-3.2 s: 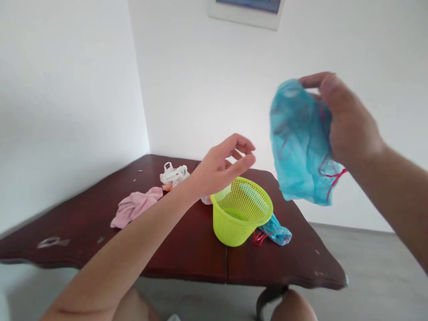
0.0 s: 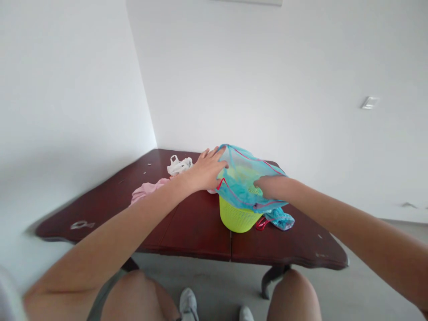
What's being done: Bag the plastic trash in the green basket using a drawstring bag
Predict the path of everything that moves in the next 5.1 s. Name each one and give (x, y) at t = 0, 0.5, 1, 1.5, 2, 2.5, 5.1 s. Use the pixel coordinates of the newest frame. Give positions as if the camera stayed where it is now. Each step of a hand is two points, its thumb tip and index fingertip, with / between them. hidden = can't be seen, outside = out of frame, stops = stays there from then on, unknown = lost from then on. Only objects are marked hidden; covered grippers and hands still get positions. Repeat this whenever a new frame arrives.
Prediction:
blue drawstring bag: (246, 180) (252, 185) (245, 187) (245, 188) (249, 187) (249, 185) (247, 207)
left hand: (220, 180)/(226, 167) (228, 178)/(235, 165) (222, 172)/(227, 167) (214, 176)/(224, 167) (230, 202)/(232, 188) (237, 203)/(235, 190) (240, 187)/(238, 189)
right hand: (258, 195)/(260, 193) (264, 185)/(261, 183) (270, 177)/(267, 180) (274, 191)/(274, 196) (270, 214)/(272, 218) (268, 224)/(265, 226) (238, 183)/(243, 185)

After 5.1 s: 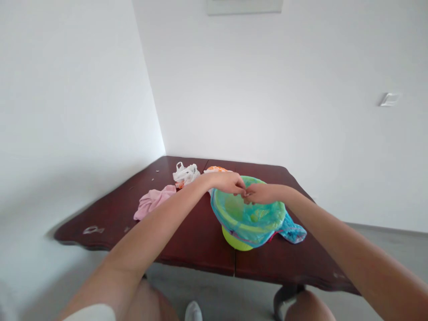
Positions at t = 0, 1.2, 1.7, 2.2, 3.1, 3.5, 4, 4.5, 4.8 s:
blue drawstring bag: (250, 216) (249, 212) (249, 212) (249, 212) (249, 212) (249, 212) (247, 206) (250, 209) (253, 211)
crumpled white and orange plastic bag: (186, 175) (186, 175) (189, 176) (179, 152) (243, 214) (242, 207) stops
left hand: (242, 195)/(240, 197) (198, 191)/(196, 174) (196, 182)/(189, 180) (182, 150)/(163, 140) (235, 219)/(243, 216) (222, 191)/(224, 190) (218, 217)/(222, 218) (223, 215)/(229, 215) (223, 203)/(224, 202)
right hand: (240, 190)/(245, 192) (279, 266)/(273, 255) (280, 267)/(272, 255) (280, 267)/(272, 256) (282, 267)/(274, 257) (282, 262)/(277, 256) (269, 236)/(264, 230) (279, 231)/(276, 232) (292, 231)/(287, 223)

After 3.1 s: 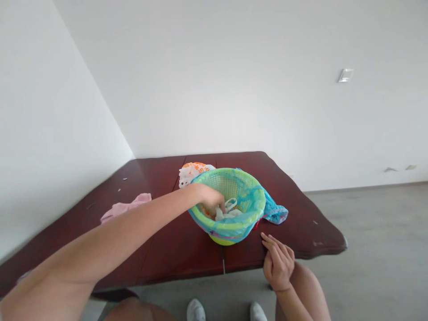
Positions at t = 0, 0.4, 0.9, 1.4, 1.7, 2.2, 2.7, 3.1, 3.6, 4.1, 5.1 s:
blue drawstring bag: (237, 205) (237, 205) (229, 200) (231, 204) (235, 205) (232, 201) (234, 191) (235, 194) (233, 205) (234, 202) (235, 206)
crumpled white and orange plastic bag: (226, 210) (221, 205) (221, 205) (221, 205) (221, 205) (215, 210) (219, 211) (216, 210) (212, 214) (206, 220) hidden
left hand: (218, 218)/(226, 212) (194, 193)/(198, 190) (197, 221)/(202, 221) (200, 220)/(206, 219) (198, 206)/(198, 204) (184, 209)/(179, 205) (184, 161)/(190, 168) (198, 181)/(192, 173) (190, 199)/(178, 201) (161, 173)/(173, 184) (167, 164)/(206, 164)
right hand: (270, 252)/(262, 244) (270, 247)/(265, 243) (254, 227)/(248, 222) (263, 222)/(259, 224) (275, 218)/(269, 212) (273, 199)/(270, 200) (273, 176)/(268, 171) (284, 181)/(284, 188) (281, 199)/(287, 202) (334, 175)/(326, 195) (318, 185)/(278, 169)

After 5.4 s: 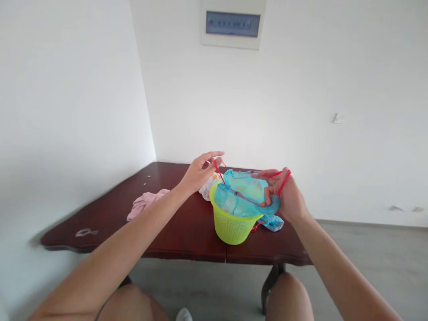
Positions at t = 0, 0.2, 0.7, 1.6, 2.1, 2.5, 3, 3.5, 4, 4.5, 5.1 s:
blue drawstring bag: (242, 194) (240, 195) (239, 190) (242, 195) (236, 196) (234, 197) (230, 197) (229, 196) (229, 201) (237, 210) (252, 201)
left hand: (224, 158)/(225, 157) (226, 136)/(230, 159) (219, 132)/(214, 147) (256, 147)/(242, 170) (239, 147)/(244, 158) (232, 154)/(232, 167) (229, 157)/(229, 173) (231, 159)/(236, 171) (233, 170)/(232, 180) (241, 188)/(257, 190) (240, 202)/(236, 216)
right hand: (282, 165)/(261, 176) (258, 149)/(253, 173) (267, 138)/(256, 142) (237, 135)/(232, 144) (242, 163)/(254, 176) (252, 161)/(254, 168) (253, 175)/(255, 179) (236, 193)/(238, 201) (237, 192)/(238, 182) (233, 184)/(233, 193) (262, 170)/(262, 175)

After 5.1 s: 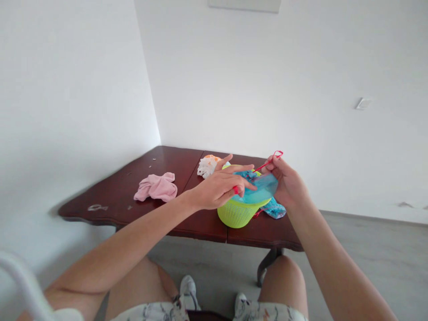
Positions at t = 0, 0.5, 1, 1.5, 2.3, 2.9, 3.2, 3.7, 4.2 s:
blue drawstring bag: (257, 188) (241, 187) (235, 189) (235, 189) (238, 169) (304, 148) (302, 160) (277, 168) (268, 170)
left hand: (245, 188)/(240, 202) (232, 196)/(229, 195) (237, 183)/(232, 189) (235, 194)/(240, 176) (239, 198)/(250, 201) (187, 215)/(192, 215) (188, 218)/(192, 218) stops
right hand: (271, 156)/(270, 162) (276, 159)/(278, 162) (227, 210)/(233, 175) (235, 199)/(225, 185) (252, 176)/(245, 180) (320, 162)/(328, 155) (300, 169)/(308, 167) (284, 167)/(286, 168) (264, 206)/(266, 195)

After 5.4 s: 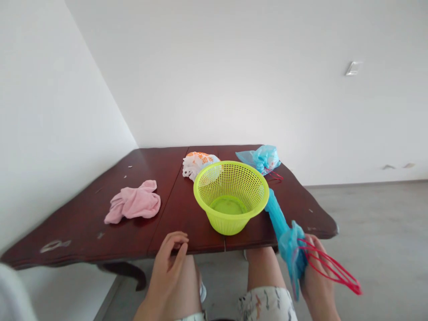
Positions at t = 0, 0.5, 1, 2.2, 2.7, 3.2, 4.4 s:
blue drawstring bag: hidden (250, 278) (270, 244) (276, 220) stops
pink cloth: (134, 202) (134, 202) (134, 202) (124, 243) (279, 266) (224, 201) hidden
left hand: (186, 245)/(190, 245) (232, 276)/(242, 272) (183, 236)/(187, 231) (134, 249)/(124, 234) (249, 316)/(254, 288) (235, 217)/(212, 193) (226, 216)/(203, 198)

